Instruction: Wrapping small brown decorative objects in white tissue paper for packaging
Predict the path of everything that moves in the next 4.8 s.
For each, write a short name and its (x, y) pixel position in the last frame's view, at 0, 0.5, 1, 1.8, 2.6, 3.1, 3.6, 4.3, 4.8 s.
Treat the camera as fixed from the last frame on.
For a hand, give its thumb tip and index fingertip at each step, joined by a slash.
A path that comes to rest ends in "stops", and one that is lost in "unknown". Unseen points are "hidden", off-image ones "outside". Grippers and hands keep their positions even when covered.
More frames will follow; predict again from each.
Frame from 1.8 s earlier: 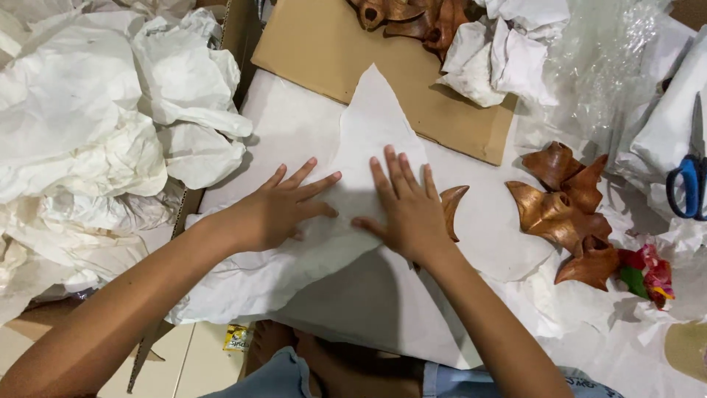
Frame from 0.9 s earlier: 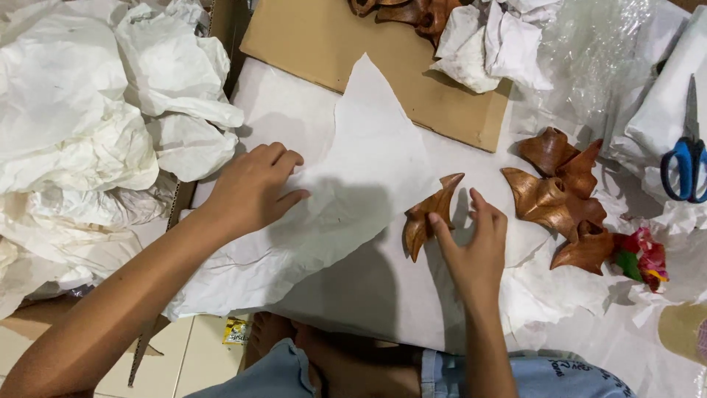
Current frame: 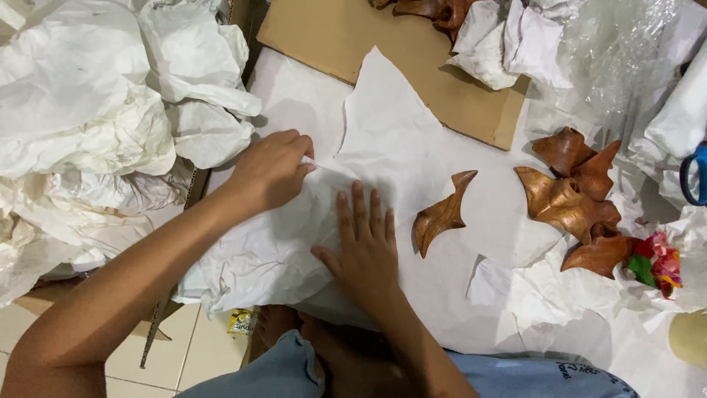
pointed white tissue paper sheet: (348, 171) (337, 187) (349, 183) (357, 178) (368, 185) (372, 180) (381, 178) (396, 187) (410, 172)
blue-handled scissors: (696, 171) (696, 171) (696, 171) (705, 169) (395, 289) (393, 285) (384, 278) (376, 258) (367, 251)
left hand: (309, 167)/(307, 162) (315, 191)/(305, 168) (305, 175)/(294, 167) (315, 172)/(292, 174) (322, 172)/(291, 176) (325, 174)/(294, 175) (331, 176)/(297, 178) (332, 192)/(318, 196) (334, 209)/(318, 210)
right hand: (310, 249)/(342, 194) (300, 239)/(341, 157) (414, 235)/(426, 180) (663, 195)/(680, 202) (407, 308)/(391, 324) (400, 305)/(395, 325) (387, 294)/(393, 311) (365, 284)/(367, 304) (366, 265)/(354, 277)

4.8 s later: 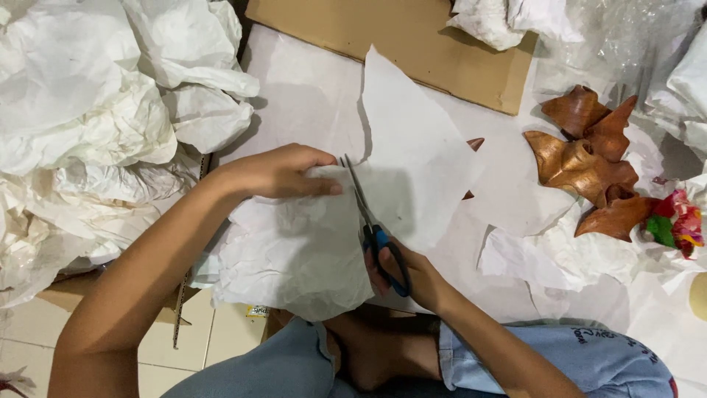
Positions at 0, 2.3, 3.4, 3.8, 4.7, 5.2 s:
blue-handled scissors: (373, 232) outside stops
brown wooden manta ray figurine: (474, 146) (474, 146) (509, 141) (501, 140) (423, 184) (420, 188)
right hand: (373, 247)/(363, 259) (662, 113)/(673, 104) (541, 164)/(520, 172) (480, 169)/(511, 136) (399, 210)/(436, 183) (414, 200)/(426, 172)

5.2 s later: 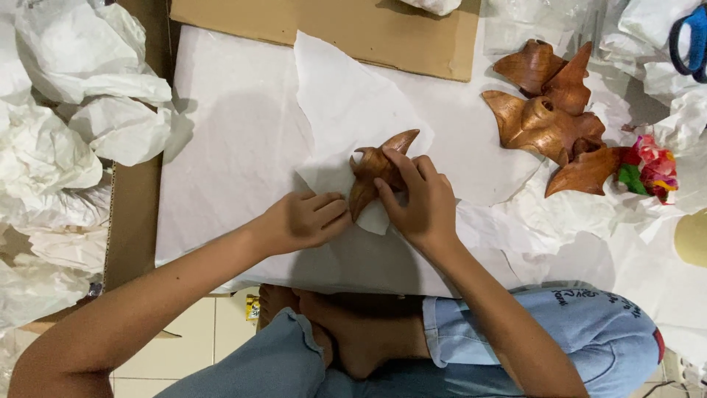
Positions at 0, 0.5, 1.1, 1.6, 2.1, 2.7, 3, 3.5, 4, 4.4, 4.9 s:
pointed white tissue paper sheet: (348, 116) (350, 116) (336, 118) (336, 116) (343, 115) (356, 119) (353, 117) (350, 119) (353, 117) (357, 114) (362, 116)
brown wooden manta ray figurine: (377, 168) (376, 165) (373, 159) (368, 157) (367, 158) (372, 161) (371, 159) (367, 157) (362, 147) (360, 150) (360, 154)
left hand: (341, 210)/(340, 217) (341, 212)/(330, 224) (355, 220)/(344, 222) (361, 196)/(359, 189) (354, 182)/(352, 176) (362, 179)/(363, 173) (360, 182)/(367, 177) (362, 179)/(371, 169) (357, 172)/(363, 158) (352, 166)/(365, 159) (347, 167)/(375, 166)
right hand: (380, 181)/(387, 151) (377, 177)/(391, 148) (368, 176)/(383, 141) (372, 179)/(376, 147) (368, 191)/(375, 154) (372, 185)/(385, 179) (380, 172)/(399, 161) (408, 155)/(418, 133) (410, 157)/(413, 152) (400, 166)/(382, 154) (386, 178)/(383, 160)

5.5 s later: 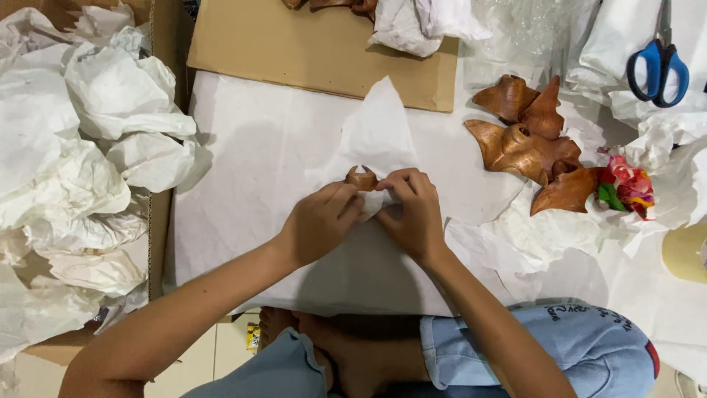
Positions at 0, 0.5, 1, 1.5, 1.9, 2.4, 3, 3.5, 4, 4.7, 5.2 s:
pointed white tissue paper sheet: (373, 144) (382, 152) (383, 170) (373, 169) (377, 174) (368, 185) (367, 185) (367, 185) (368, 192) (372, 205) (372, 207)
brown wooden manta ray figurine: (360, 179) (360, 180) (352, 175) (356, 166) (371, 179) (370, 190) (371, 188) (369, 189) (370, 193) (374, 201) (374, 204)
left hand: (357, 206)/(359, 200) (357, 200)/(358, 196) (352, 201)/(349, 200) (358, 205)/(353, 195) (356, 192)/(351, 190) (352, 192)/(346, 189) (352, 210)/(351, 191) (362, 204)/(352, 190) (362, 199)/(358, 188) (365, 208)/(365, 193) (361, 206)/(364, 191)
right hand: (376, 206)/(381, 191) (404, 179)/(427, 158) (372, 203)/(376, 208) (365, 207)/(363, 185) (365, 203)/(363, 180) (357, 204)/(373, 161) (357, 205)/(374, 159) (360, 206)/(377, 158) (360, 208)/(383, 159) (377, 189)/(381, 175) (381, 187)/(396, 154)

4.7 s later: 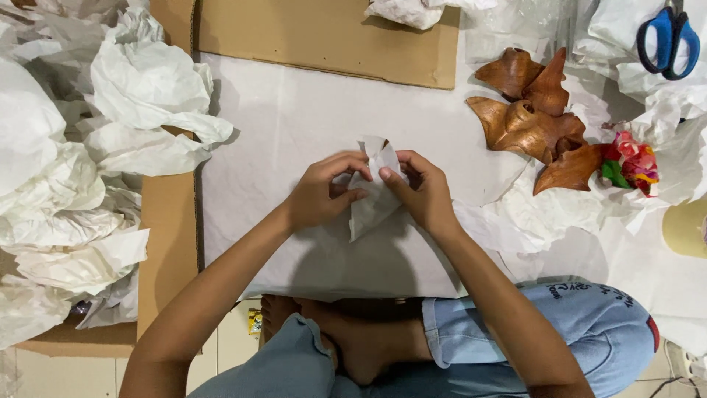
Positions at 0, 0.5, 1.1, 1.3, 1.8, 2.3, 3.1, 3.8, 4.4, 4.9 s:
crumpled white paper scrap: (671, 124) (671, 124) (671, 124) outside outside (674, 149) (642, 129) stops
strip of clear tape: hidden hidden hidden hidden hidden hidden outside outside (691, 141) (376, 154)
left hand: (367, 193)/(367, 178) (361, 191)/(365, 175) (355, 193)/(361, 173) (361, 190)/(368, 173) (360, 190)/(363, 176) (358, 190)/(363, 176) (356, 190)/(361, 176) (359, 194)/(363, 179) (362, 190)/(367, 170) (363, 186)/(364, 163)
right hand: (378, 173)/(382, 158) (383, 170)/(398, 136) outside outside (666, 119)/(656, 122) (689, 124)/(674, 136) outside outside (696, 140)/(690, 141) (379, 161)/(380, 142)

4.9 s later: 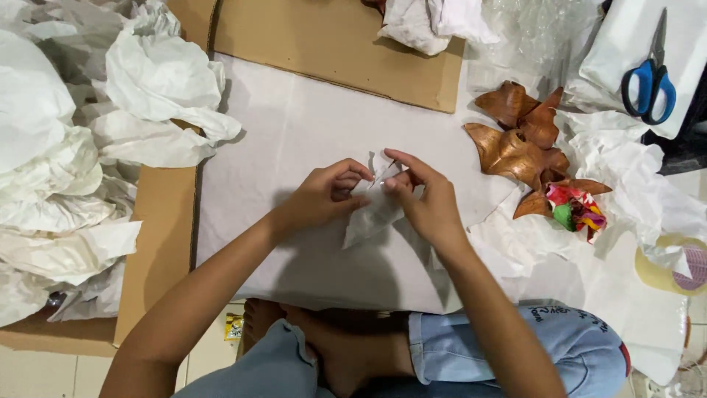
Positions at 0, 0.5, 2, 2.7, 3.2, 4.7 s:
pointed white tissue paper sheet: (373, 205) (374, 203) (375, 212) (383, 194) (389, 167) hidden
brown wooden manta ray figurine: (374, 202) (376, 199) (377, 210) (383, 194) (389, 167) hidden
left hand: (368, 203)/(371, 181) (371, 203)/(362, 169) (371, 208)/(367, 181) (371, 196)/(379, 173) (339, 144)/(363, 138) (333, 184)/(356, 151)
right hand: (386, 181)/(388, 163) (380, 181)/(405, 173) (387, 192)/(394, 179) (406, 179)/(402, 174) (420, 177)/(422, 171) (381, 174)/(369, 163)

